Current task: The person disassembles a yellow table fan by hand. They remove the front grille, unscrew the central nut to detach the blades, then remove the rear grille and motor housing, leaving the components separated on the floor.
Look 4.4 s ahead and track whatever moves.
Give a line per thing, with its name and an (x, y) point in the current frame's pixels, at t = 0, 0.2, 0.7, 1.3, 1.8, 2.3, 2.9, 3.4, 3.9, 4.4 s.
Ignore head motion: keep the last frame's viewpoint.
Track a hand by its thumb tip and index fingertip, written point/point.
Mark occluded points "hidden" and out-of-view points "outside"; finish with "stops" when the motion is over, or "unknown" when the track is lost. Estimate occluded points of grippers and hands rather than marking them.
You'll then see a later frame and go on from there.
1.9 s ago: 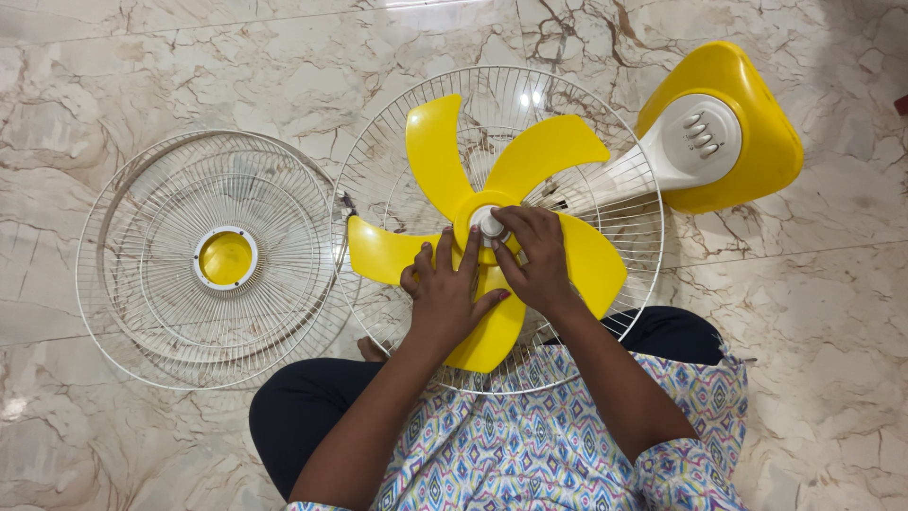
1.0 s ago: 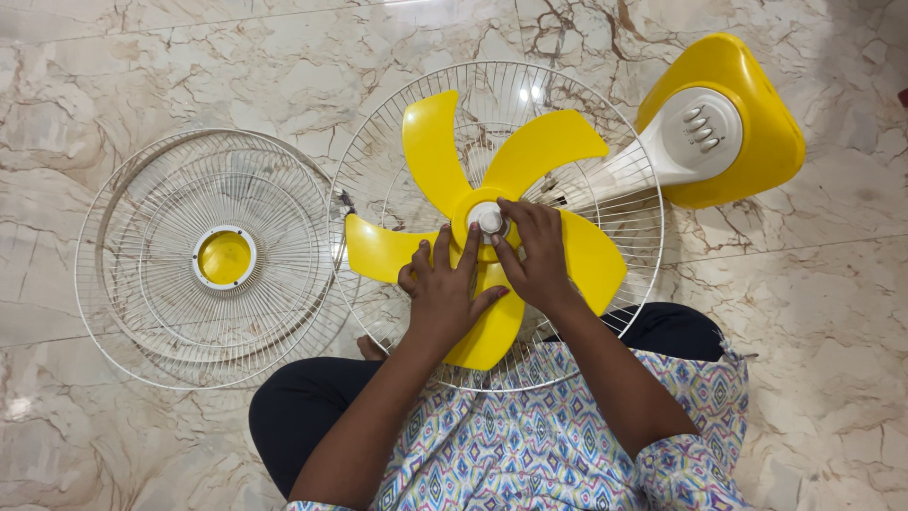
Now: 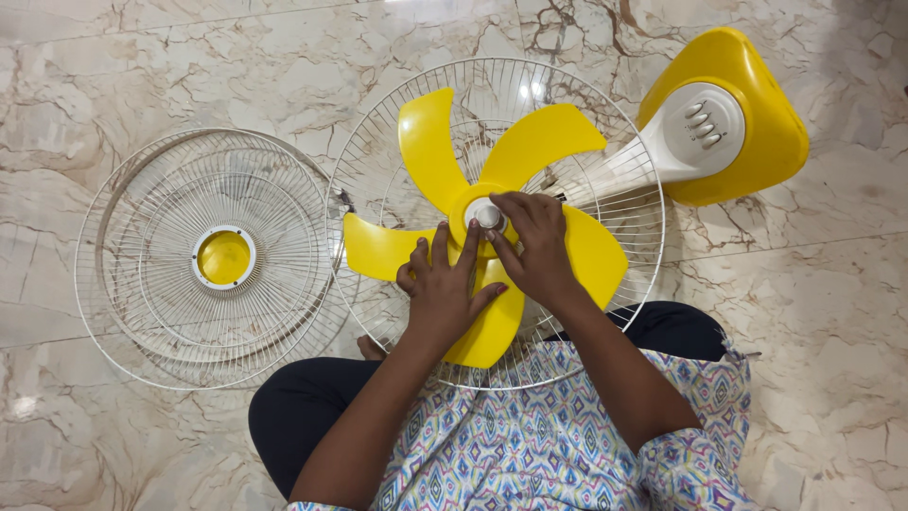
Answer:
left hand: (503, 288)/(476, 228) (504, 288)/(475, 228) (504, 288)/(474, 227) (497, 264)/(467, 211) (509, 215)/(501, 186) (501, 209)/(490, 187) (506, 227)/(497, 191) (488, 228)/(482, 197) (494, 226)/(493, 198) (506, 234)/(496, 190)
right hand: (496, 233)/(495, 200) (495, 231)/(491, 198) (495, 238)/(497, 202) (614, 185)/(638, 149) (614, 195)/(636, 158) (615, 210)/(630, 180) (618, 203)/(625, 187) (628, 195)/(631, 182) (614, 200)/(617, 188) (610, 203)/(612, 193)

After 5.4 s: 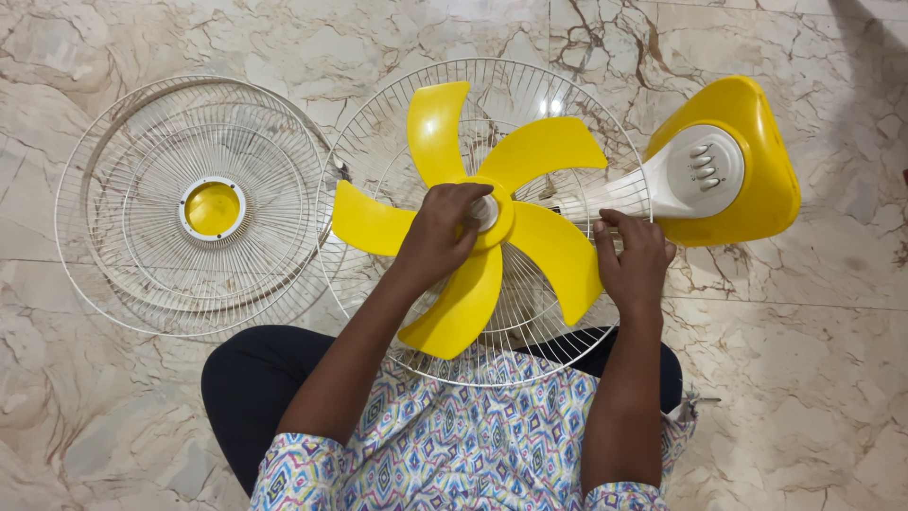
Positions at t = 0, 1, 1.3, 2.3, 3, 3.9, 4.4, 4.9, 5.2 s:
left hand: (475, 227)/(487, 189) (480, 224)/(489, 198) (478, 225)/(488, 201) (485, 223)/(478, 197) (478, 222)/(479, 195) (492, 231)/(477, 193) stops

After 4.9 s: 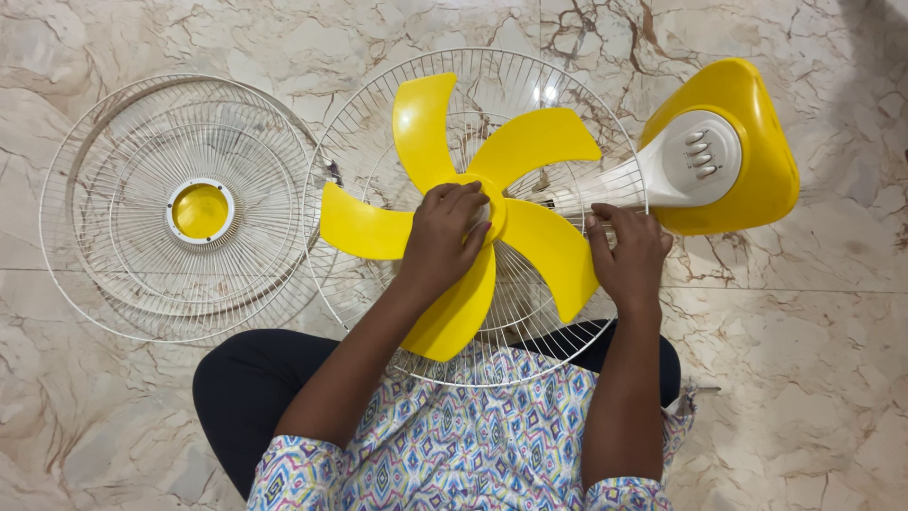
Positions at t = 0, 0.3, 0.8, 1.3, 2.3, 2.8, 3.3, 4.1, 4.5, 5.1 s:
left hand: (485, 228)/(483, 201) (487, 229)/(481, 187) (498, 234)/(496, 199) (497, 236)/(492, 204) (487, 229)/(474, 184) (479, 224)/(473, 190) (484, 225)/(466, 183) (480, 230)/(475, 193) (488, 239)/(492, 202) (490, 229)/(460, 179)

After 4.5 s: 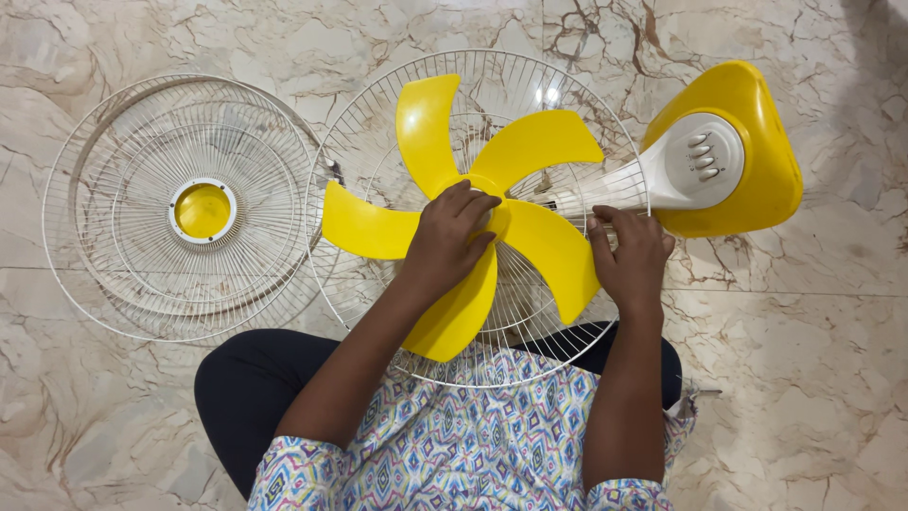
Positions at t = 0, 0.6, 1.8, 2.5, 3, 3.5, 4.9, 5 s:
white blade cap nut: (477, 208) (475, 207) (479, 209) (482, 210) (470, 199) (464, 199) (398, 225) (316, 196)
left hand: (489, 238)/(494, 202) (492, 229)/(462, 179) (497, 232)/(477, 178) (478, 228)/(480, 194) (470, 247)/(444, 183) (452, 249)/(437, 202) (415, 245)/(398, 203) (340, 208)/(307, 167)
right hand: (592, 224)/(595, 214) (592, 224)/(596, 214) (592, 225)/(595, 215) (593, 225)/(596, 215) (575, 221)/(586, 200) (474, 218)/(469, 180) (439, 261)/(452, 230) (476, 256)/(492, 217)

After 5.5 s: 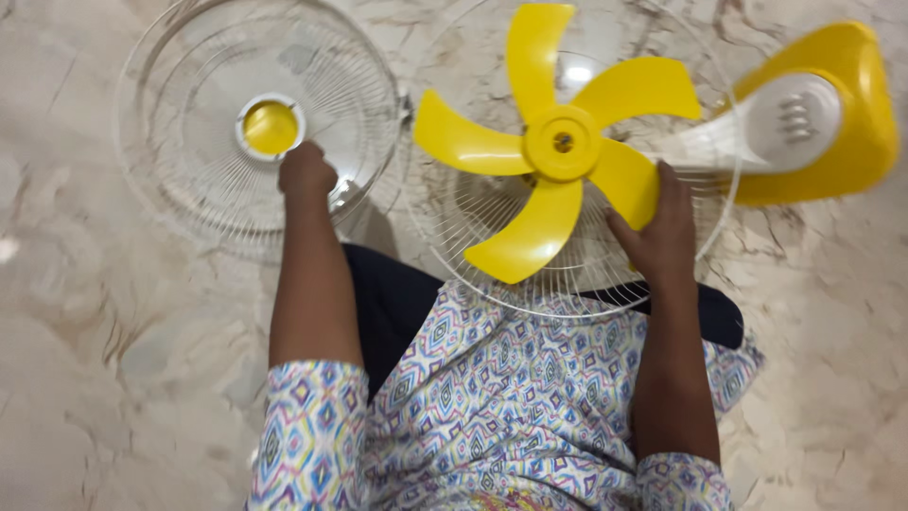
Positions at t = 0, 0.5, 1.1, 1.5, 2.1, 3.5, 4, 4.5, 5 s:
white blade cap nut: (338, 190) (325, 154) (325, 154) (325, 154) (325, 154) (325, 154) (325, 154) hidden hidden
yellow five-blade propeller: (562, 142) (569, 139) (565, 145) (568, 145) (568, 142) (591, 100) outside (262, 109) (273, 122)
left hand: (320, 168)/(318, 153) (455, 141)/(443, 131) (557, 248)/(525, 219) (558, 250)/(523, 217) (544, 233)/(521, 221) (511, 183)/(524, 190) (405, 120)/(394, 97) (306, 122)/(305, 121) (349, 114)/(308, 97)
right hand: (610, 215)/(664, 163) (612, 214)/(661, 171) (612, 218)/(658, 179) (614, 217)/(662, 178) (613, 216)/(663, 171) (568, 156)/(604, 53) (609, 110)/(663, 59) (559, 189)/(583, 159) (520, 164)/(552, 135)

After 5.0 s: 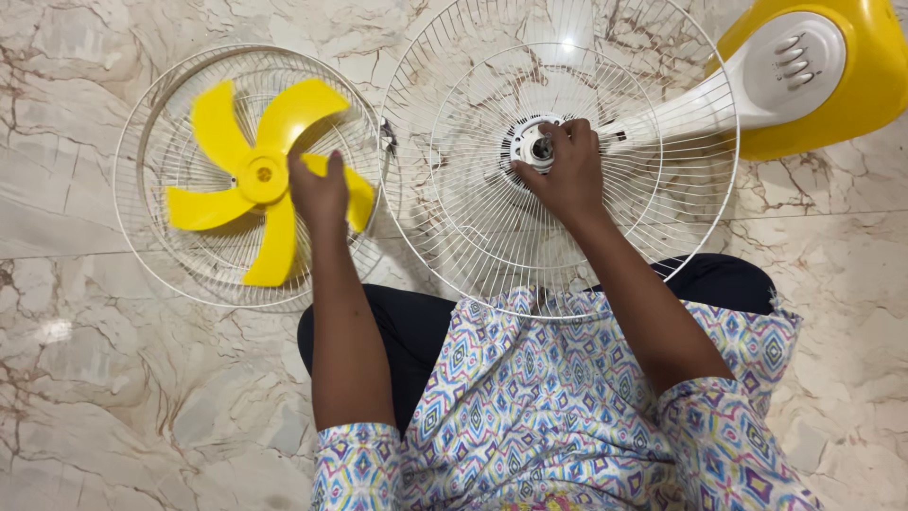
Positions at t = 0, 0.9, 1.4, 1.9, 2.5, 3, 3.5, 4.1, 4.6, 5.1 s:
yellow and white fan body with rear grille: (657, 122) (657, 122) (657, 122) (657, 122) (657, 122) (732, 130) (744, 114) (734, 99) (724, 102) (719, 105)
left hand: (335, 151)/(292, 142) (506, 256)/(493, 163) (507, 254)/(495, 161) (506, 255)/(498, 165) (500, 246)/(489, 161) (550, 170)/(536, 131) (547, 167)/(531, 131) (556, 167)/(542, 136) (566, 158)/(544, 133) (567, 158)/(544, 131)
right hand: (516, 167)/(545, 130) (524, 171)/(541, 134) (526, 172)/(542, 136) (530, 173)/(545, 136) (659, 152)/(706, 110) (698, 136)/(700, 124) (713, 133)/(700, 120) (723, 138)/(702, 129) (726, 156)/(711, 145) (718, 168)/(707, 154)

